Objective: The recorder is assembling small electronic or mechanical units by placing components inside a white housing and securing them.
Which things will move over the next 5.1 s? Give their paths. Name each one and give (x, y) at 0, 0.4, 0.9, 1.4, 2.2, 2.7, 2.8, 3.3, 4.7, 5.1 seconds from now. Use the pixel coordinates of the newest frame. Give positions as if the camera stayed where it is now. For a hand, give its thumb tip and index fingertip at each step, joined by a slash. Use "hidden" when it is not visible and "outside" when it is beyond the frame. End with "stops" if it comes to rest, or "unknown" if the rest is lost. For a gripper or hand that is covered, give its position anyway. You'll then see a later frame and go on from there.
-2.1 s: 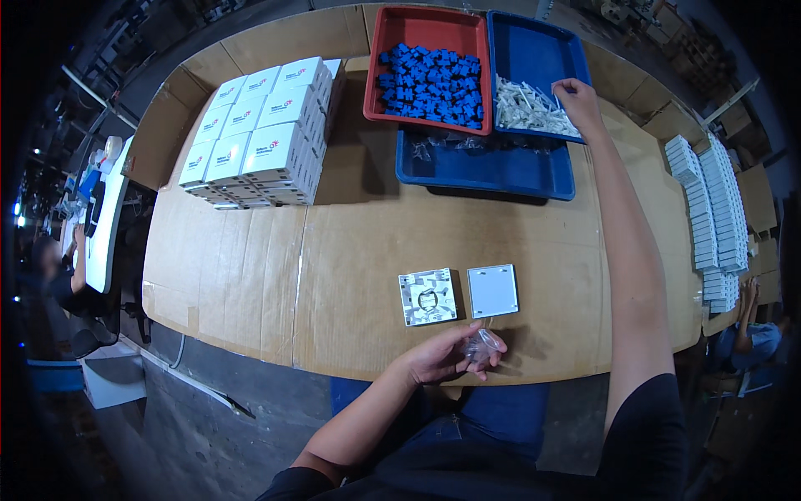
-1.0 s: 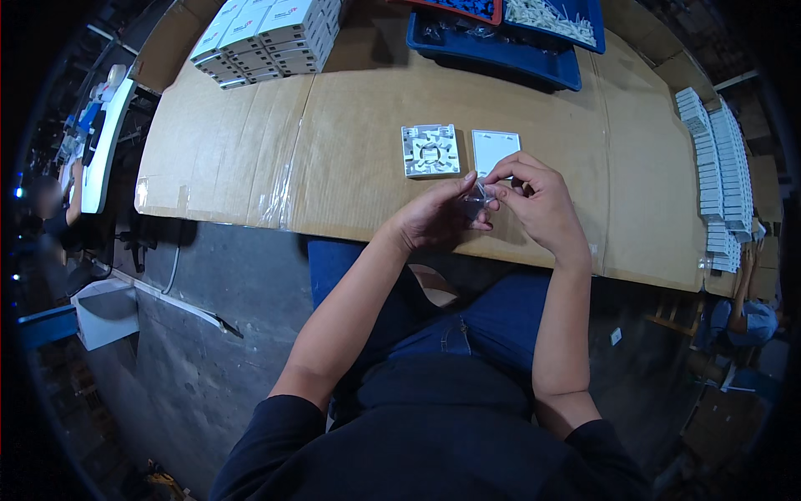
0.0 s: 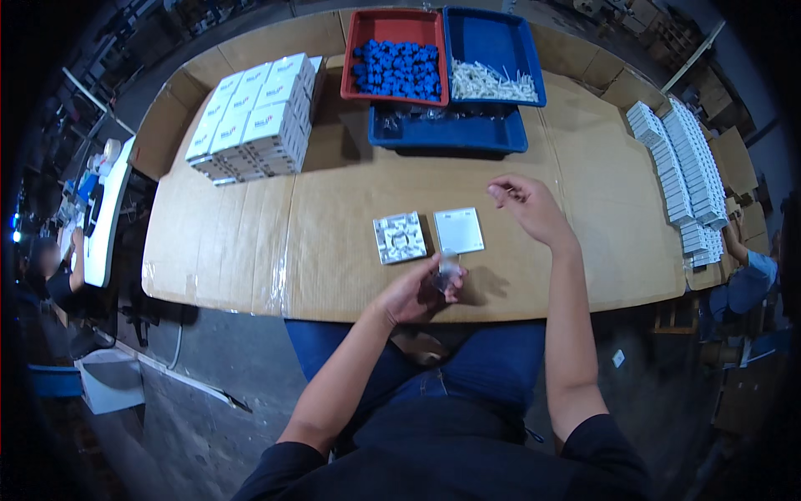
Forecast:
small clear plastic bag: (446, 273) (446, 279) (449, 276) (445, 271) (443, 269) (441, 273) (439, 273) (441, 272) (448, 291) (448, 292)
white plastic wall plug: hidden hidden (486, 89) (519, 97) (452, 259) hidden hidden hidden hidden hidden
left hand: (435, 252)/(463, 273) (435, 255)/(465, 274) (441, 255)/(468, 273) (433, 251)/(464, 266) (436, 249)/(457, 258) (432, 252)/(448, 261) (431, 251)/(449, 262) (431, 254)/(456, 266) (439, 268)/(466, 287) (439, 270)/(467, 289)
right hand: (491, 191)/(488, 188) (494, 99)/(491, 88) (487, 90)/(487, 83) (521, 99)/(521, 96) (460, 258)/(459, 252) (444, 258)/(433, 259) (444, 257)/(432, 257) (467, 203)/(452, 209) (476, 80)/(474, 78) (474, 79)/(474, 78)

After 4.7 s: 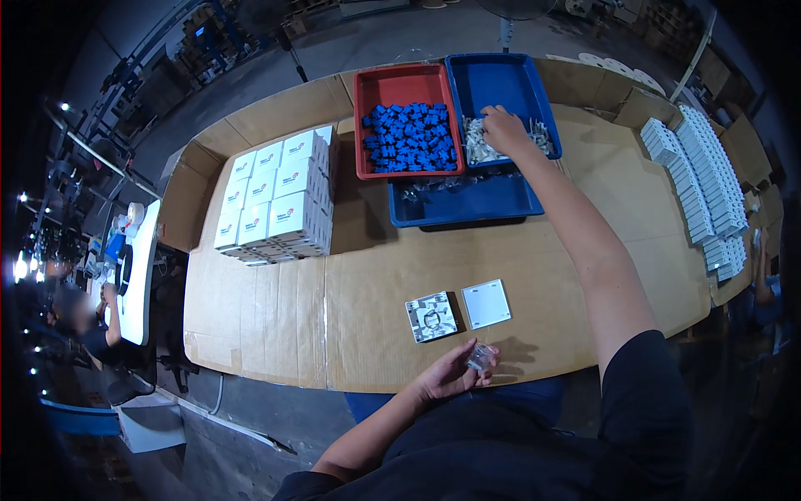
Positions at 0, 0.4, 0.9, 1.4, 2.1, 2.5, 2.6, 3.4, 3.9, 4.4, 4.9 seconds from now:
small metal screw: hidden hidden hidden (503, 140) (496, 323) (486, 341) (483, 344) hidden hidden hidden hidden
left hand: (470, 338)/(496, 352) (470, 340)/(497, 355) (469, 340)/(493, 354) (466, 341)/(491, 353) (465, 328)/(497, 337) (468, 333)/(493, 343) (471, 335)/(494, 345) (468, 337)/(489, 343) (462, 329)/(496, 335) stops
right hand: (488, 133)/(487, 130) (486, 132)/(486, 131) (485, 135)/(484, 135) (512, 136)/(505, 137) (503, 323)/(500, 317) (495, 344)/(492, 338) (493, 346)/(492, 340) (472, 351)/(472, 351) (508, 232)/(507, 228) (492, 152)/(491, 145) (502, 138)/(503, 134)

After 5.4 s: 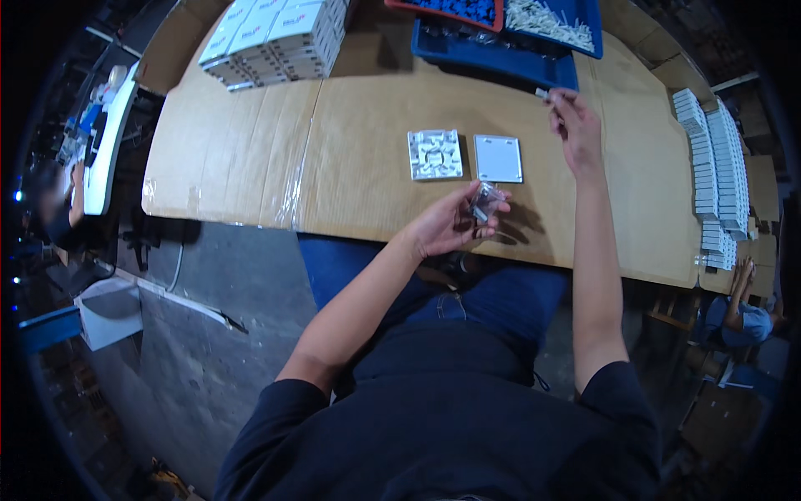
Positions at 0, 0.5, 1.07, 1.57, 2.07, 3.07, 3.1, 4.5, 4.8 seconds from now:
white plastic wall plug: (542, 94) (499, 198) hidden hidden hidden hidden hidden hidden hidden
thin translucent stick: hidden hidden hidden hidden hidden hidden hidden (593, 5) (637, 32)
right hand: (556, 98)/(552, 95) (508, 196)/(510, 191) (495, 201)/(494, 200) (495, 192)/(480, 193) (514, 135)/(508, 140) (504, 33)/(505, 29) (504, 33)/(505, 29) (593, 14)/(594, 12) (639, 50)/(630, 42)

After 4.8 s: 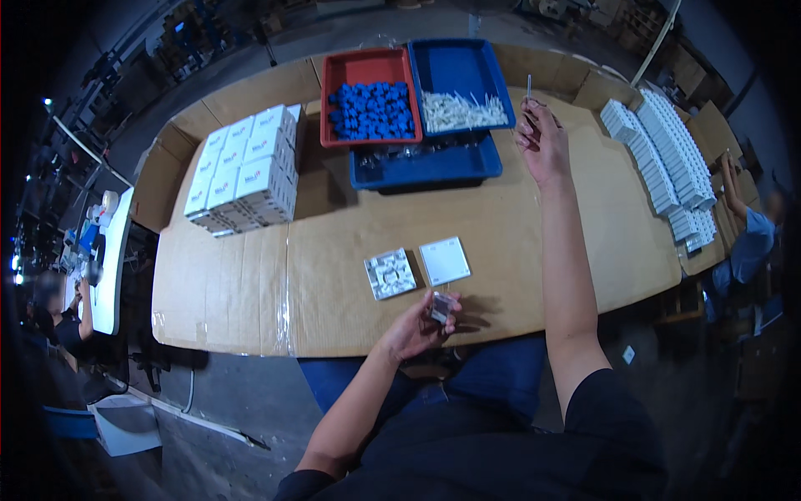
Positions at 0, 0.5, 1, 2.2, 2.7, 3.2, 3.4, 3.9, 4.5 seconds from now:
small clear plastic bag: (441, 309) (439, 302) (441, 303) (446, 305) (453, 306) (442, 299) (433, 297) (426, 298) (428, 300)
thin translucent stick: (528, 88) (474, 258) (448, 287) hidden hidden hidden hidden hidden hidden
left hand: (427, 291)/(456, 297) (421, 285)/(454, 289) (425, 285)/(458, 291) (438, 293)/(460, 300) (445, 298)/(464, 305) (437, 295)/(440, 291) (425, 293)/(428, 289) (415, 293)/(417, 289) (419, 296)/(420, 294)
right hand: (535, 105)/(526, 102) (490, 257)/(488, 253) (464, 284)/(461, 278) (453, 301)/(450, 298) (461, 303)/(463, 300) (448, 297)/(446, 271) (444, 294)/(441, 277) (437, 291)/(435, 288) (435, 290)/(435, 289)

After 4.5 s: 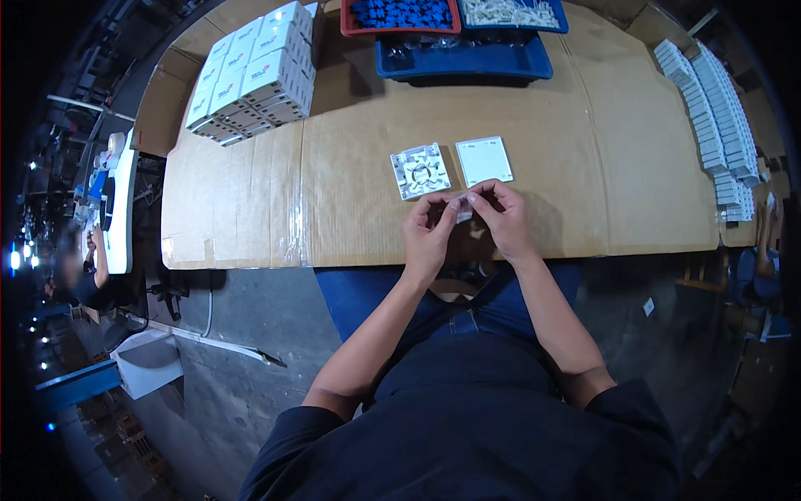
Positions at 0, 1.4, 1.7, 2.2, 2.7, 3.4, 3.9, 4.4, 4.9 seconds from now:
small clear plastic bag: (462, 208) (449, 224) (456, 226) (452, 213) (457, 211) (450, 208) (447, 199) (445, 205) (446, 208)
left hand: (453, 202)/(453, 200) (433, 210)/(449, 215) (433, 209)/(443, 210) (436, 212)/(437, 194) (441, 215)/(444, 209) (446, 222)/(438, 203) (437, 212)/(430, 192) (444, 222)/(436, 195) (440, 222)/(435, 202)
right hand: (471, 196)/(471, 196) (469, 227)/(467, 221) (473, 223)/(470, 219) (471, 215)/(470, 188) (467, 210)/(464, 182) (461, 212)/(460, 182) (463, 208)/(464, 190) (462, 213)/(458, 200) (461, 215)/(456, 198)

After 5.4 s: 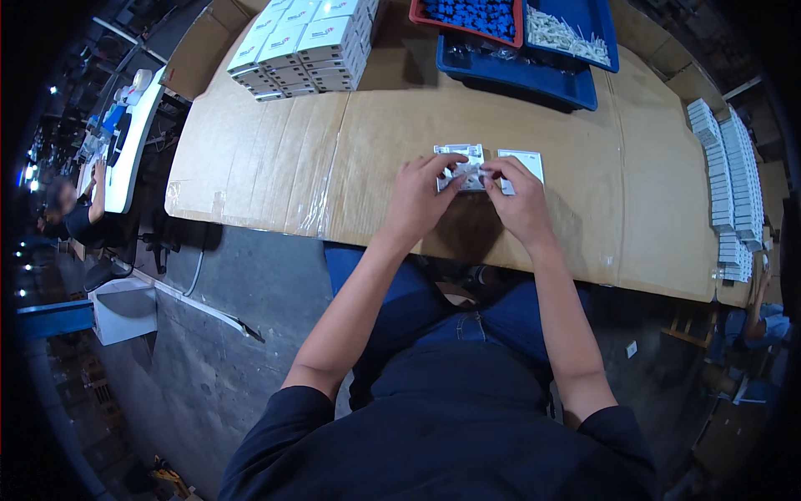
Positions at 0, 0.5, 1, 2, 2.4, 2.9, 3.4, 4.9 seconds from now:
white square housing base: (459, 168) (454, 167) (456, 167) (463, 170) (463, 171) (467, 170) hidden (473, 176)
blue plastic connector: hidden hidden hidden hidden hidden hidden outside (509, 151)
left hand: (460, 183)/(462, 163) (447, 175)/(446, 162) (449, 179)/(445, 172) (453, 184)/(448, 172) (457, 198)/(437, 138) (464, 201)/(441, 144) unknown
right hand: (487, 179)/(486, 167) (473, 173)/(475, 168) (478, 179)/(476, 173) (482, 185)/(483, 177) (512, 163)/(510, 152) (505, 12)/(502, 5) outside (510, 159)/(511, 146)

